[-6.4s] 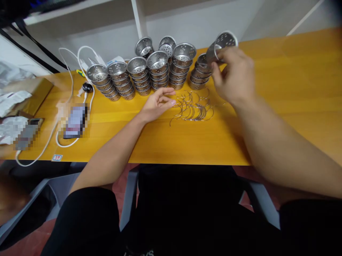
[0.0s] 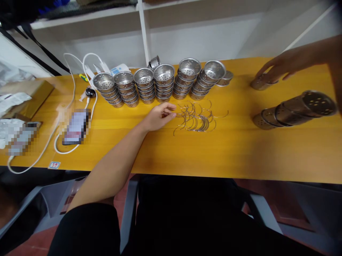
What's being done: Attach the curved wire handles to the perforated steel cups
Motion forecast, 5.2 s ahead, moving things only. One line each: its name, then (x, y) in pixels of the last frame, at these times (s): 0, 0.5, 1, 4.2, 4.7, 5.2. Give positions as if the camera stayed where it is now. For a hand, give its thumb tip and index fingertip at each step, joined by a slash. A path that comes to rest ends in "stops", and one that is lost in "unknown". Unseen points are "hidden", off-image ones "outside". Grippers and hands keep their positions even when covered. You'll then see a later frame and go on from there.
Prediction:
perforated steel cup: (226, 78) (226, 78) hidden hidden (227, 76) (238, 57)

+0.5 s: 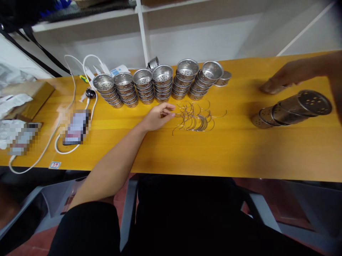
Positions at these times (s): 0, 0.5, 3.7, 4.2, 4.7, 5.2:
perforated steel cup: (224, 79) hidden hidden (224, 77) (233, 58) (177, 107)
left hand: (174, 116)/(174, 110) (180, 117)/(180, 106) (177, 115)/(176, 106) (177, 115)/(175, 106) (178, 117)/(177, 106) (178, 123)/(176, 97)

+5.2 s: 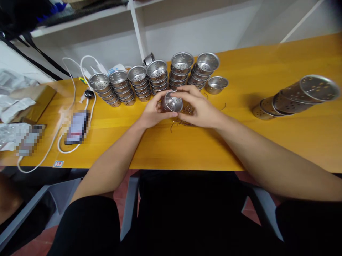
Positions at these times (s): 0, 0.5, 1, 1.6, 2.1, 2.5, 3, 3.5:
perforated steel cup: (173, 102) (169, 105) (169, 105) (167, 102) (174, 102) (235, 64) (217, 80) (220, 79)
left hand: (175, 118)/(172, 93) (174, 120)/(170, 95) (176, 120)/(170, 96) (172, 115)/(165, 94) (175, 119)/(172, 95) (173, 112)/(170, 97) stops
right hand: (173, 116)/(168, 98) (174, 115)/(177, 109) (171, 113)/(179, 110) (179, 108)/(185, 104) (176, 113)/(173, 112) (232, 73)/(227, 75) (213, 88)/(213, 90) (234, 69)/(227, 63)

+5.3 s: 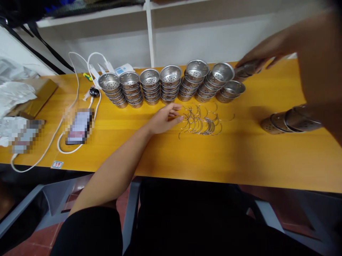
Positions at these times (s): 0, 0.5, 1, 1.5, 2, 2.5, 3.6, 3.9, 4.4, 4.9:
perforated steel cup: (253, 65) (302, 74) (231, 96) (183, 110) (184, 113) (183, 112) (183, 112) (184, 109) (191, 111) (268, 66)
perforated steel cup: (244, 71) (295, 80) stops
perforated steel cup: (237, 76) (278, 90) stops
left hand: (183, 119)/(181, 110) (181, 119)/(180, 109) (184, 120)/(183, 105) (184, 122)/(183, 100) (182, 123)/(185, 102) (185, 123)/(183, 101) (186, 123)/(179, 106) (186, 118)/(179, 102) (186, 127)/(186, 103) (182, 119)/(183, 105)
right hand: (237, 52)/(240, 68) (313, 8)/(283, 46) unknown

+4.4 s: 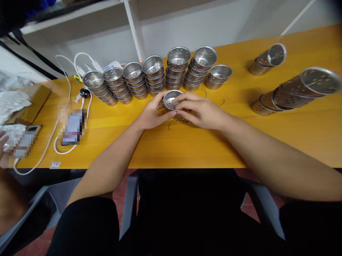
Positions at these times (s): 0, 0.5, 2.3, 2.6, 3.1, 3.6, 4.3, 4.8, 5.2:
perforated steel cup: (173, 100) (248, 45) (222, 70) stops
perforated steel cup: (273, 56) (273, 56) (267, 58) (287, 14) (168, 97) (171, 98) (165, 94) (173, 99) (256, 33)
left hand: (175, 118)/(174, 94) (171, 111)/(172, 97) (171, 111)/(171, 98) (172, 111)/(172, 98) (174, 113)/(170, 88) (172, 112)/(170, 91) (166, 104)/(164, 89) (172, 106)/(169, 96) (174, 108)/(173, 100)
right hand: (176, 114)/(173, 112) (236, 63)/(231, 59) (237, 72)/(243, 69) (259, 42)/(263, 28) (173, 116)/(164, 106) (175, 113)/(176, 107) (183, 112)/(185, 106) (176, 115)/(172, 109) (237, 61)/(234, 53)

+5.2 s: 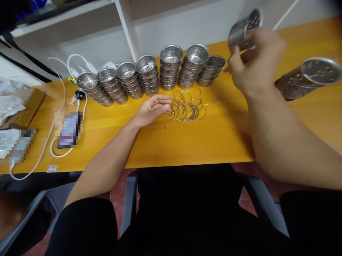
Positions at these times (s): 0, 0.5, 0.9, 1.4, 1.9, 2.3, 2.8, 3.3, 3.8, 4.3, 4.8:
perforated steel cup: (245, 30) (214, 58) stops
perforated steel cup: (242, 66) (242, 66) (238, 66) (236, 67) (206, 81) (167, 98) (165, 100) (164, 100) (156, 96) (167, 96) (233, 39)
left hand: (170, 106)/(168, 99) (171, 109)/(169, 101) (171, 109)/(169, 101) (171, 109)/(169, 101) (166, 105)/(167, 92) (165, 104)/(164, 92) (168, 108)/(167, 89) (169, 105)/(168, 89) (161, 95)/(157, 89) (167, 107)/(164, 92) (168, 104)/(164, 94)
right hand: (229, 58)/(226, 50) (214, 71)/(213, 69) (214, 56)/(215, 59) (232, 73)/(231, 70) unknown

